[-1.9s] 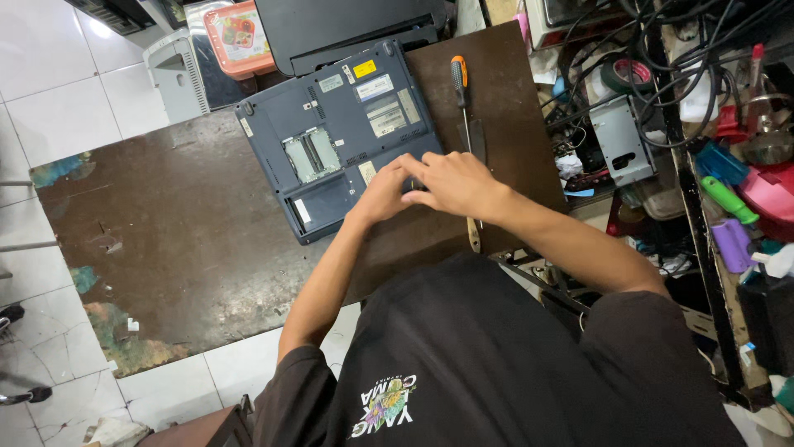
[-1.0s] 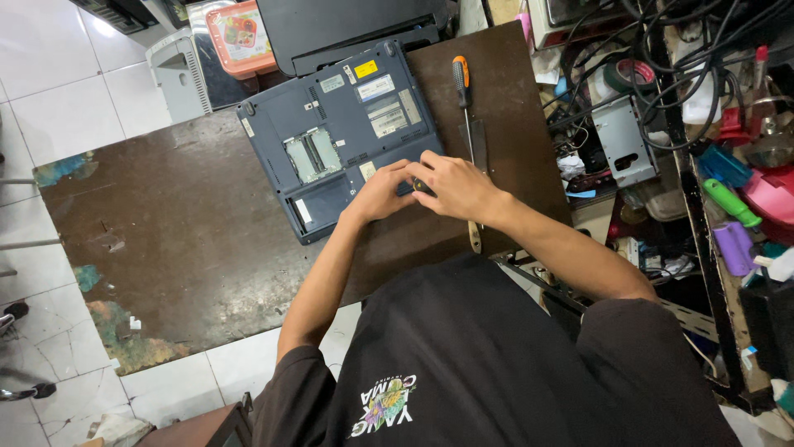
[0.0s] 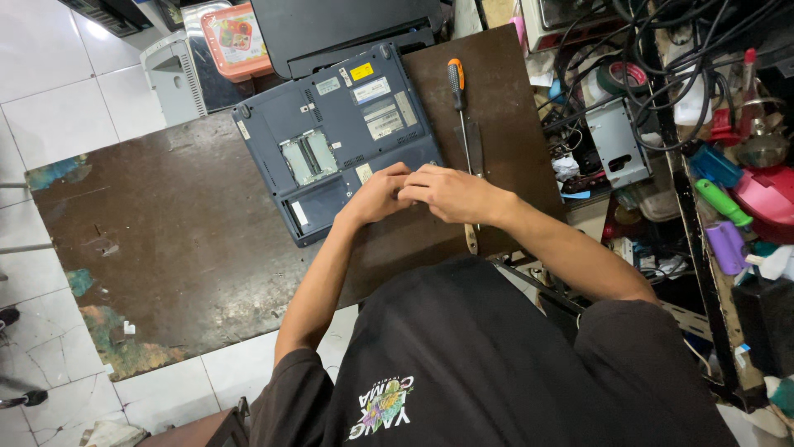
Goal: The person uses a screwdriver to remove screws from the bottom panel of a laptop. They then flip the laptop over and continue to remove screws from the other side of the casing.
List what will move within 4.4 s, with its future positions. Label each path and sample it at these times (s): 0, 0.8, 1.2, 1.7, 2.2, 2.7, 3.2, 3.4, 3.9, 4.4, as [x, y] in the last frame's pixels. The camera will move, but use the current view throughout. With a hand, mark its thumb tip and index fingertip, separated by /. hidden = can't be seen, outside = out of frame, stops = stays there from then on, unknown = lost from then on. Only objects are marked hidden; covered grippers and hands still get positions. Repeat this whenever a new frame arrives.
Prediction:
yellow and black screwdriver: [416, 190] [411, 190] [430, 164] [430, 167] [428, 175] [416, 190] [405, 194] [404, 193] [407, 196] [413, 194]
left hand: [415, 200]/[409, 195] [415, 204]/[408, 177] [397, 199]/[397, 183] [382, 191]/[382, 181] [380, 191]/[382, 183] [381, 192]/[383, 184] [385, 194]/[387, 184] [385, 195]/[390, 184] [409, 206]/[415, 191] [424, 200]/[423, 194]
right hand: [428, 204]/[414, 201] [420, 198]/[414, 187] [434, 178]/[426, 154] [430, 176]/[427, 155] [429, 185]/[427, 165] [417, 204]/[410, 185] [409, 191]/[420, 197] [408, 189]/[419, 194] [412, 199]/[415, 199] [411, 208]/[417, 188]

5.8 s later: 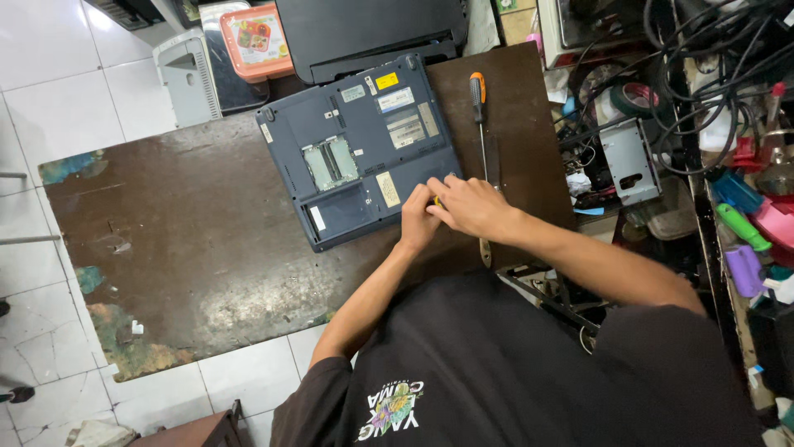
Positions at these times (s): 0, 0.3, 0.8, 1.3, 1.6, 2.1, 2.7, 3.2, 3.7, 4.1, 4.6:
dark blue Toshiba laptop: [361, 150] [361, 150] [361, 150] [363, 150] [356, 158] [341, 179] [335, 175] [340, 168] [356, 158] stops
yellow and black screwdriver: [438, 201] [447, 206] [522, 147] [452, 134] [444, 144] [444, 172] [413, 136] [430, 182] [438, 189] [441, 199] [432, 208]
left hand: [444, 202]/[438, 200] [416, 206]/[410, 189] [369, 196]/[367, 185] [383, 206]/[360, 185] [387, 195]/[349, 177] [344, 208]/[308, 196] [303, 195]/[273, 192] [325, 162]/[302, 144] [351, 152]/[348, 137] [411, 222]/[421, 210] [419, 227]/[418, 221]
right hand: [433, 212]/[438, 193] [444, 219]/[443, 199] [519, 134]/[527, 115] [431, 137]/[442, 134] [429, 151]/[449, 138] [429, 184]/[437, 172] [402, 147]/[410, 124] [416, 188]/[421, 177] [422, 192]/[427, 183] [418, 210]/[428, 192] [413, 220]/[425, 205]

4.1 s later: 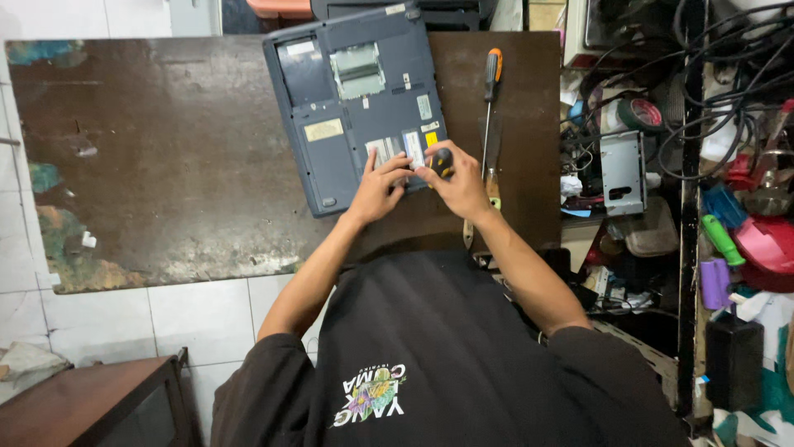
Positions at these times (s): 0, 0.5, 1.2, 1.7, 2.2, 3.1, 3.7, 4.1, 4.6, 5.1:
yellow and black screwdriver: [439, 160] [429, 169] [432, 184] [483, 157] [478, 154] [489, 153] [489, 136] [440, 73] [451, 137] [472, 107]
left hand: [402, 187]/[414, 176] [410, 194]/[410, 187] [408, 197]/[407, 190] [406, 183]/[408, 188] [415, 191]/[414, 186] [436, 191]/[436, 183] [434, 173]/[432, 152] [385, 159]/[353, 125] [360, 153]/[349, 118] [386, 118]/[349, 93]
right hand: [414, 167]/[427, 152] [407, 176]/[422, 164] [414, 192]/[417, 178] [460, 163]/[470, 147] [457, 157]/[465, 143] [471, 152]/[479, 146] [470, 131]/[479, 128] [420, 72]/[432, 77] [423, 134]/[447, 128] [453, 107]/[462, 91]

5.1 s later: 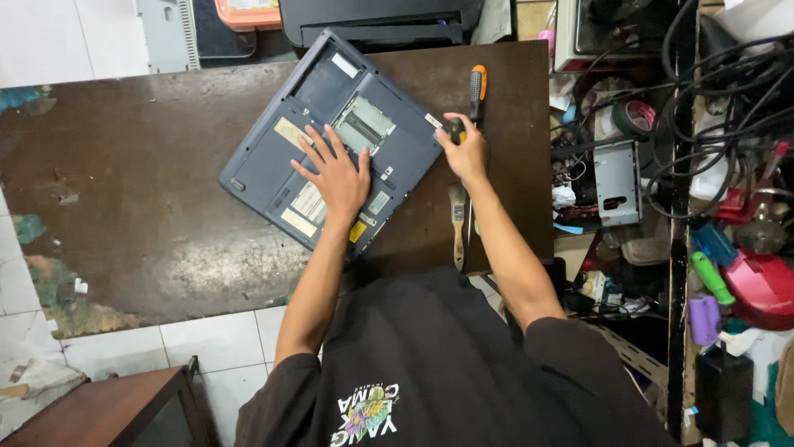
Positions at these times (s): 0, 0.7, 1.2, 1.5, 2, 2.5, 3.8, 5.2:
dark blue Toshiba laptop: [335, 144] [321, 125] [321, 131] [321, 131] [321, 131] [321, 131] [329, 125] [351, 216]
yellow and black screwdriver: [458, 132] [429, 174] [450, 161] [444, 184] [433, 191] [408, 195] [440, 126] [450, 126]
left hand: [368, 150]/[328, 127] [359, 135]/[353, 96] [385, 173]/[371, 142] [387, 186]/[377, 156] [389, 186]/[378, 157] [387, 187]/[377, 155] [262, 145]/[229, 135] [208, 190]/[192, 153]
right hand: [438, 132]/[447, 115] [412, 182]/[427, 175] [421, 152]/[432, 151] [450, 171]/[430, 184] [427, 188]/[415, 198] [391, 211]/[387, 209] [429, 148]/[433, 125] [469, 156]/[445, 180]

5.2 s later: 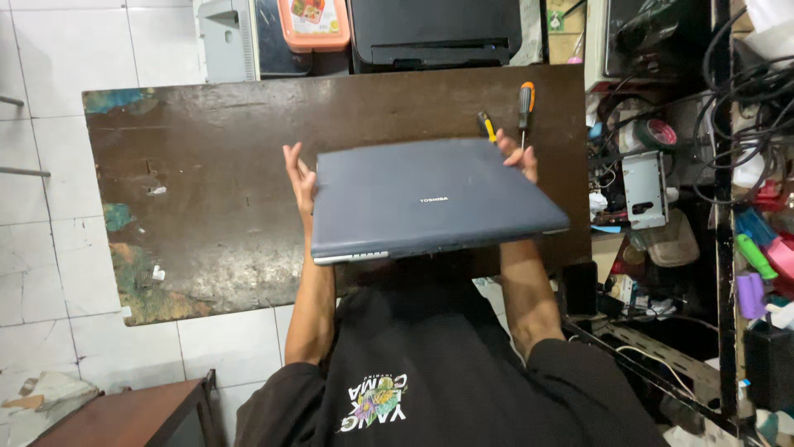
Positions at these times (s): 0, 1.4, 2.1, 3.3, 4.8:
dark blue Toshiba laptop: [431, 200] [405, 113] [393, 149] stops
left hand: [312, 172]/[297, 141] [327, 123]/[326, 122] [336, 160]/[314, 157] [387, 259]/[389, 247] [292, 239]/[289, 238]
right hand: [530, 151]/[509, 172] [489, 106]/[503, 106] [460, 129]/[464, 145] [428, 273]/[432, 258] [354, 240]/[344, 232]

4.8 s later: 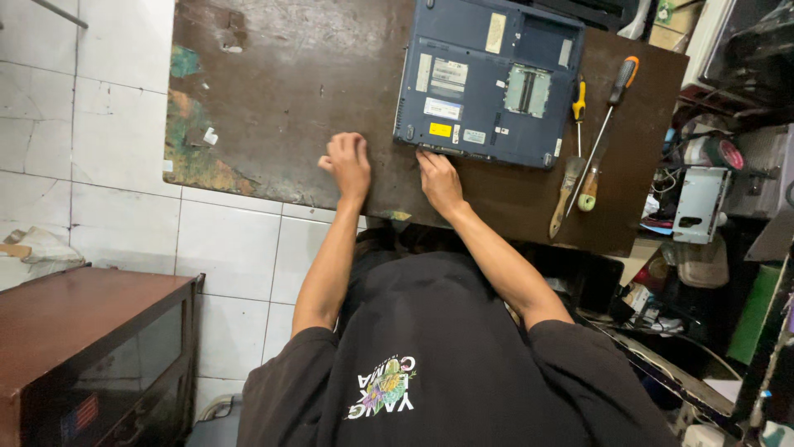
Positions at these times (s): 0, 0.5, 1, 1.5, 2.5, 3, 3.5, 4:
left hand: [363, 141]/[362, 140] [373, 157]/[371, 149] [385, 156]/[381, 141] [357, 139]/[349, 127] [370, 155]/[355, 132] [407, 174]/[413, 167] [385, 173]/[385, 166] [399, 166]/[403, 150]
right hand: [421, 164]/[414, 153] [410, 168]/[401, 156] [404, 190]/[412, 159] [405, 184]/[402, 160] [391, 168]/[384, 156] [384, 196]/[386, 153] [405, 197]/[404, 166] [433, 192]/[430, 172]

